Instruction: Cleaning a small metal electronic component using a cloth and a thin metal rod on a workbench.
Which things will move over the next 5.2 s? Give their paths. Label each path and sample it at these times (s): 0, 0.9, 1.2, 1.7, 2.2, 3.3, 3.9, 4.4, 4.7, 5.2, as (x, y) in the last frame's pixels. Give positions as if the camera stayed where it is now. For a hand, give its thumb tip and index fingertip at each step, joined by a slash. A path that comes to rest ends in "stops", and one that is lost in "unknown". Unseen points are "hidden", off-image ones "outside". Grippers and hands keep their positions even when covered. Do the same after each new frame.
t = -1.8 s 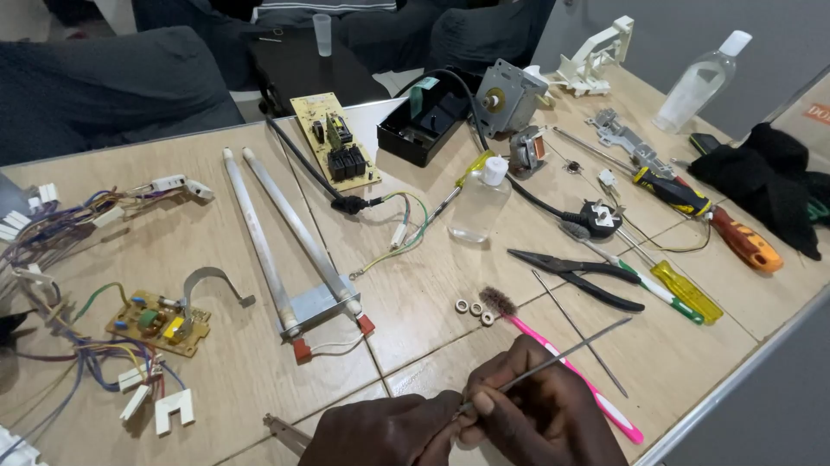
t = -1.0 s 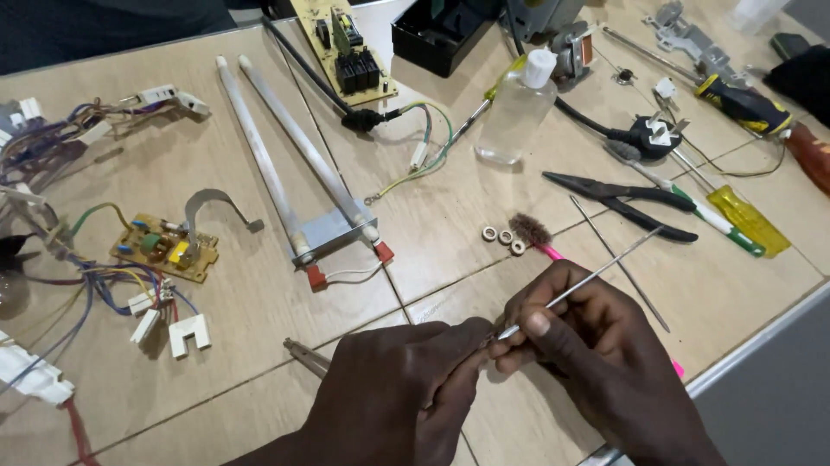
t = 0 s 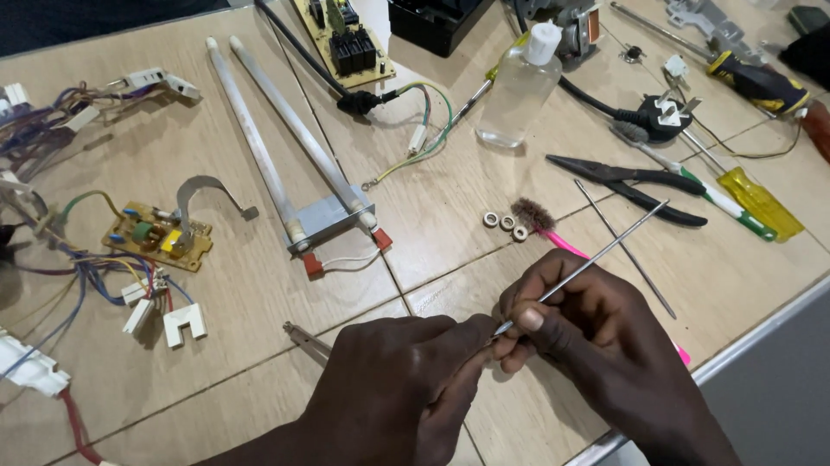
thin metal rod: (582, 267) (609, 265) (670, 296) (682, 308) (691, 331) (635, 288) (619, 297) (592, 285) (601, 275) (578, 264)
left hand: (469, 367)/(499, 321) (478, 359)/(476, 349) (462, 352)/(469, 347) (464, 345)/(467, 342) (469, 339)/(458, 347) (458, 355)/(467, 349) (454, 364)/(467, 345) (454, 365)/(482, 328) (455, 365)/(471, 327) (461, 350)/(476, 324)
right hand: (519, 306)/(510, 323) (518, 308)/(508, 329) (511, 323)/(512, 336) (509, 317)/(512, 345) (505, 322)/(527, 343) (518, 312)/(521, 324) (511, 315)/(525, 328) (498, 328)/(519, 337) (505, 318)/(530, 331) (506, 323)/(523, 332)

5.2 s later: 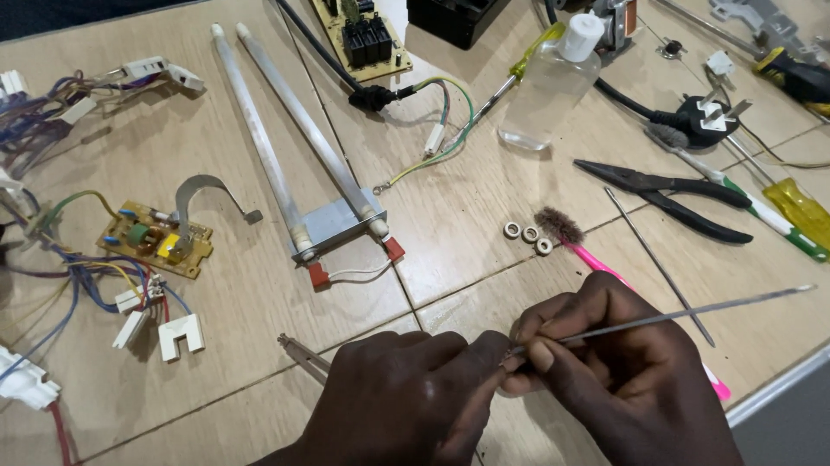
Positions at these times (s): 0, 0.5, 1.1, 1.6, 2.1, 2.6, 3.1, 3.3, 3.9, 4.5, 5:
thin metal rod: (659, 318) (735, 332) (765, 369) (734, 349) (752, 370) (622, 406) (499, 439) stops
three-armed metal component: (307, 357) (530, 346) outside (439, 348) (218, 326) outside outside outside outside outside outside
small black cloth: hidden hidden hidden hidden hidden (620, 421) (620, 421) (603, 407) outside outside outside
left hand: (483, 372)/(499, 343) (520, 369)/(516, 376) (606, 451)/(640, 438) (499, 343)/(491, 342) (380, 377)/(403, 288) (460, 328)/(505, 363) (505, 353)/(520, 458) (547, 438)/outside outside outside outside
right hand: (533, 345)/(552, 356) (564, 327)/(572, 345) (563, 331)/(566, 336) (540, 324)/(549, 336) (544, 337)/(551, 344) (653, 360)/(576, 309) (532, 393)/(526, 360) (586, 365)/(577, 328) (529, 432)/(519, 437) (670, 428)/(637, 412) (551, 423)/outside

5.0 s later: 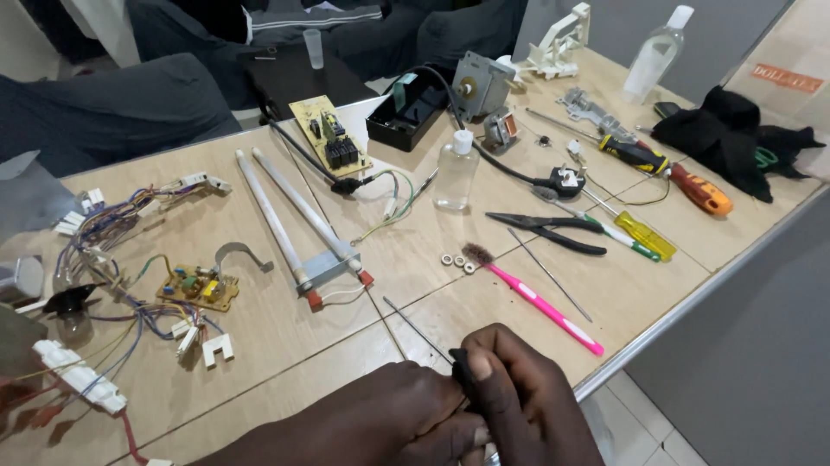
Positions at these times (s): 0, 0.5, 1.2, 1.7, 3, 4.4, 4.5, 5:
thin metal rod: (431, 342) (431, 342) (455, 340) (485, 311) (468, 290) stops
three-armed metal component: (469, 414) (465, 393) (345, 418) (352, 441) (448, 384) (317, 403) stops
small black cloth: (463, 371) (533, 324) (491, 362) (531, 349) (459, 324) (450, 348) stops
left hand: (485, 431)/(445, 449) (479, 406)/(464, 434) (429, 333)/(395, 396) (429, 404)/(406, 409) (464, 405)/(434, 405) (459, 379)/(434, 363) stops
right hand: (464, 347)/(474, 394) (544, 309)/(540, 321) (476, 369)/(483, 363) (511, 341)/(518, 336) (470, 312)/(451, 307) (461, 340)/(457, 339) (459, 337)/(461, 342) (459, 331)/(443, 340)

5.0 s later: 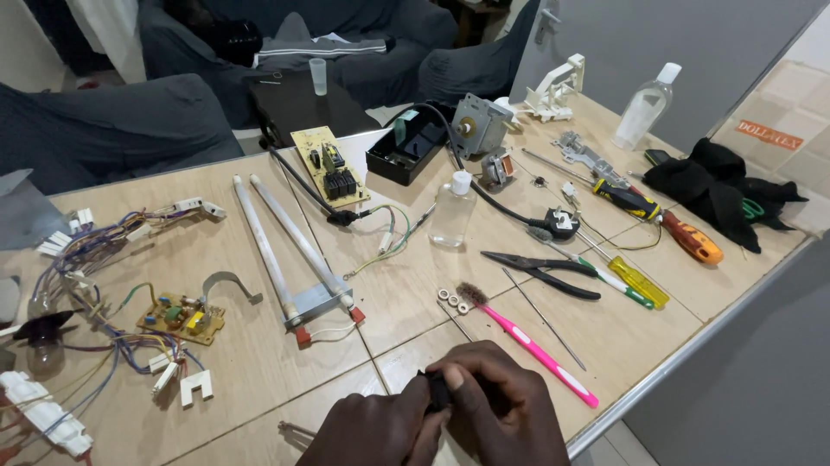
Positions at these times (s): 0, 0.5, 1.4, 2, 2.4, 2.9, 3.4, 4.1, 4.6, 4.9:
thin metal rod: (462, 331) (462, 331) (462, 331) (462, 331) (462, 331) (496, 353) (542, 330) (542, 340) (522, 374) (508, 396)
three-armed metal component: (298, 435) (300, 431) (302, 425) (309, 420) (302, 413) (296, 415) (327, 388) (330, 380) (311, 391) (313, 386)
small black cloth: (437, 390) (436, 382) (475, 368) (496, 369) (470, 377) (470, 377) (470, 377) (490, 365) (466, 390) (452, 379)
left hand: (441, 416)/(417, 395) (448, 414)/(426, 401) (446, 418)/(433, 409) (454, 428)/(438, 420) (445, 427)/(432, 414) (440, 416)/(420, 415) (460, 429)/(463, 412) (473, 434)/(462, 430) (447, 415)/(436, 405) (446, 425)/(458, 349)
right hand: (447, 370)/(430, 378) (443, 364)/(456, 397) (490, 361)/(500, 372) (516, 347)/(532, 362) (521, 364)/(531, 363) (522, 382)/(525, 382) (556, 383)/(541, 376) (514, 355)/(516, 350) (484, 366)/(489, 369) (464, 396)/(465, 393)

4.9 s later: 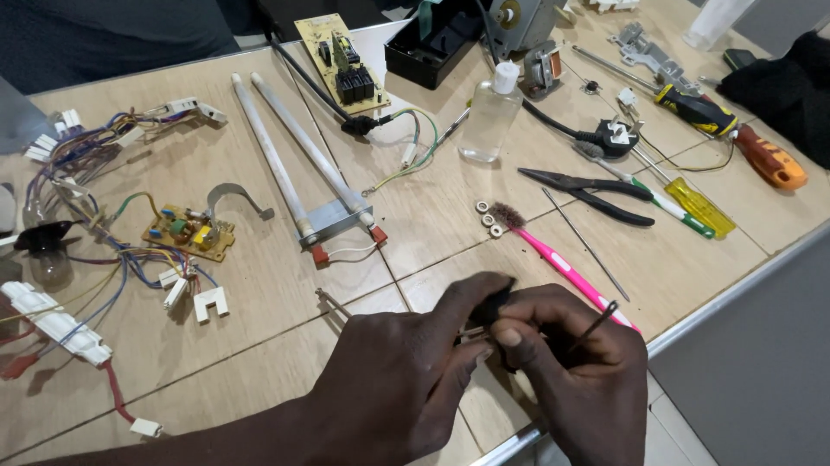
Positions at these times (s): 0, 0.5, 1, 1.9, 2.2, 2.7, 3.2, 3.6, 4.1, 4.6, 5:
thin metal rod: (586, 333) (626, 322) (628, 309) (606, 304) (601, 302) (583, 296) (580, 299) (583, 299) (584, 294) (612, 296) (643, 325)
three-armed metal component: (335, 308) (340, 302) (348, 296) (338, 299) (335, 308) (336, 308) (347, 308) (346, 307) (344, 308) (348, 304) (345, 301)
small black cloth: (490, 306) (506, 308) (504, 323) (494, 320) (489, 321) (487, 317) (485, 317) (496, 328) (501, 330) (501, 324) (500, 318)
left hand: (482, 353)/(497, 274) (476, 336)/(498, 303) (478, 334)/(505, 304) (474, 329)/(497, 310) (478, 334)/(496, 322) (477, 346)/(488, 338) (464, 356)/(481, 356) (450, 357)/(457, 365) (470, 344)/(492, 345) (484, 342)/(497, 315) (490, 343)/(481, 308)
right hand: (502, 324)/(502, 321) (675, 295)/(571, 322) (592, 291)/(574, 308) (543, 299)/(546, 310) (517, 316)/(545, 315) (512, 318)/(541, 315) (521, 314)/(545, 318) (526, 316)/(548, 315) (523, 314)/(547, 316) (537, 301)/(566, 306) (549, 313)/(580, 326)

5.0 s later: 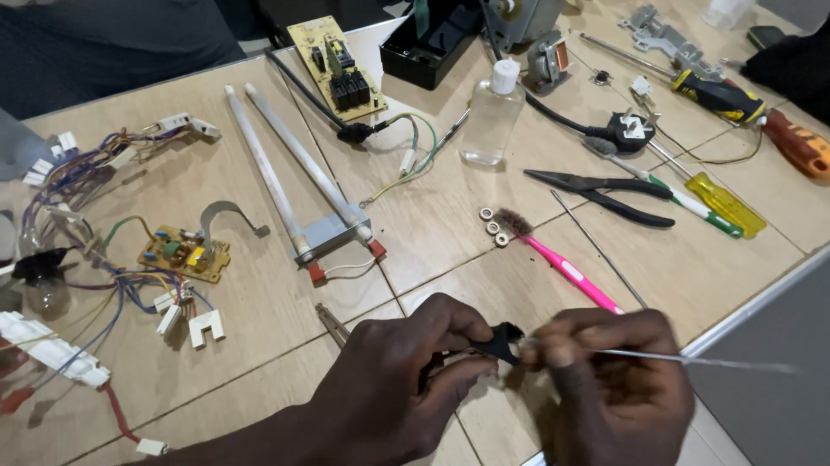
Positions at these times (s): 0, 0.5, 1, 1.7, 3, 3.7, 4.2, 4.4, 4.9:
thin metal rod: (655, 356) (637, 354) (620, 350) (604, 343) (622, 341) (616, 336) (613, 344) (617, 339) (619, 325)
small black cloth: (498, 343) (491, 341) (489, 335) (482, 337) (487, 331) (484, 329) (477, 321) stops
left hand: (489, 369)/(479, 331) (481, 371)/(471, 356) (478, 364)/(472, 351) (475, 355)/(483, 339) (473, 357)/(475, 346) (476, 360)/(481, 346) (481, 359)/(479, 344) (481, 360)/(493, 347) (488, 363)/(497, 342)
right hand: (552, 337)/(586, 351) (514, 339)/(545, 351) (497, 340)/(535, 353) (499, 337)/(518, 357) (507, 331)/(531, 348) (501, 337)/(532, 352) (492, 329)/(512, 351) (500, 332)/(521, 351) (514, 320)/(532, 335)

